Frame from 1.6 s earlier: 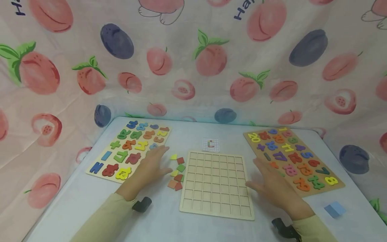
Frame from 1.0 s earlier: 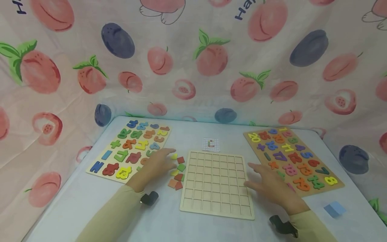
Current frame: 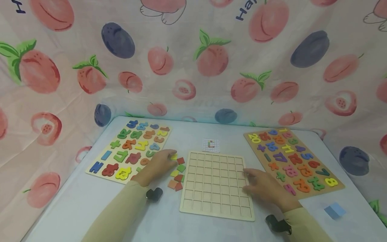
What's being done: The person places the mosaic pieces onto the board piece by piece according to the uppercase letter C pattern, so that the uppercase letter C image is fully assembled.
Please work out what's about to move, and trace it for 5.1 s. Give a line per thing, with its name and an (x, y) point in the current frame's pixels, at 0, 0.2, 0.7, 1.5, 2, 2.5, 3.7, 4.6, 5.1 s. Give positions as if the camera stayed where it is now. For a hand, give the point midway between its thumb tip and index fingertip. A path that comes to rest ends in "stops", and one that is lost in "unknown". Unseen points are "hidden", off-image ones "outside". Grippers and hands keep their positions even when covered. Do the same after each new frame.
yellow mosaic piece: (174, 158) (174, 158) (174, 158) (175, 158) (175, 157) (180, 157) (199, 161) (205, 162) (208, 162)
left hand: (178, 157) (179, 157) (178, 156) (179, 156) (179, 156) (185, 157) (203, 161) (209, 161) (211, 162)

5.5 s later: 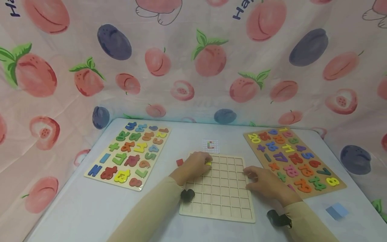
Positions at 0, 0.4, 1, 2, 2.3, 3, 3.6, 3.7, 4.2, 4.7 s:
left hand: (212, 163) (211, 163) (210, 164) (194, 159) (185, 160) (181, 161) stops

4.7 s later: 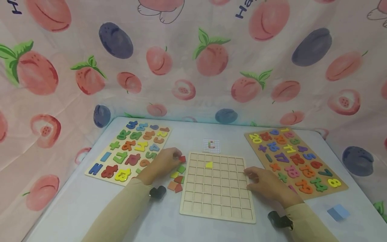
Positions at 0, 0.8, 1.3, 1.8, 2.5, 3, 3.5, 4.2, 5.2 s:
red square mosaic piece: (183, 159) (203, 162) (211, 163) (214, 165) stops
left hand: (183, 158) (204, 160) (211, 162) (215, 163) (216, 164) (216, 164) (217, 164) (216, 164) (207, 158)

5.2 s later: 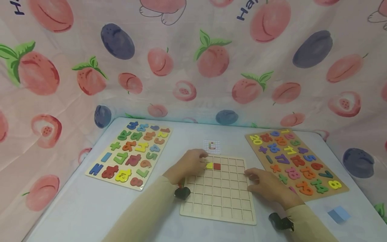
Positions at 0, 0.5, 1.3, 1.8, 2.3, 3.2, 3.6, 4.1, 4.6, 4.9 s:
yellow mosaic piece: hidden (175, 176) (175, 176) (175, 176) (176, 175) (175, 172) (174, 172) (175, 172) (179, 168) (185, 167)
left hand: (208, 159) (191, 156) (180, 162) (179, 170) (177, 172) (175, 171) (175, 170) (175, 170) (179, 166) (184, 165)

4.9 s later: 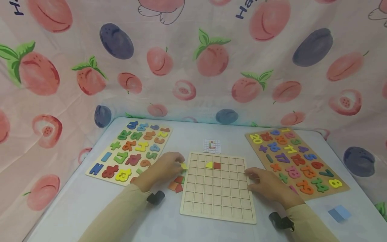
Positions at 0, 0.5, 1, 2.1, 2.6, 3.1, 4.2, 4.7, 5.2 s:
yellow mosaic piece: (184, 166) (195, 165) (205, 165) (223, 165) stops
left hand: (184, 165) (196, 164) (206, 164) (223, 163) (224, 164) (224, 164) (224, 164) (220, 160) (207, 159)

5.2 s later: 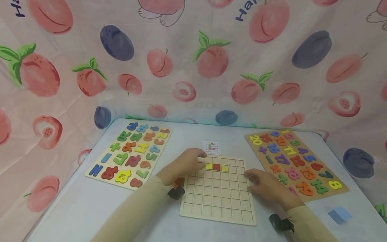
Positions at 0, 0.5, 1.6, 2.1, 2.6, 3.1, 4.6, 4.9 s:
green square mosaic piece: hidden hidden (181, 170) (181, 170) (181, 170) (182, 170) (194, 171) (199, 171)
left hand: (207, 160) (196, 162) (182, 168) (182, 168) (182, 168) (182, 169) (195, 169) (200, 169)

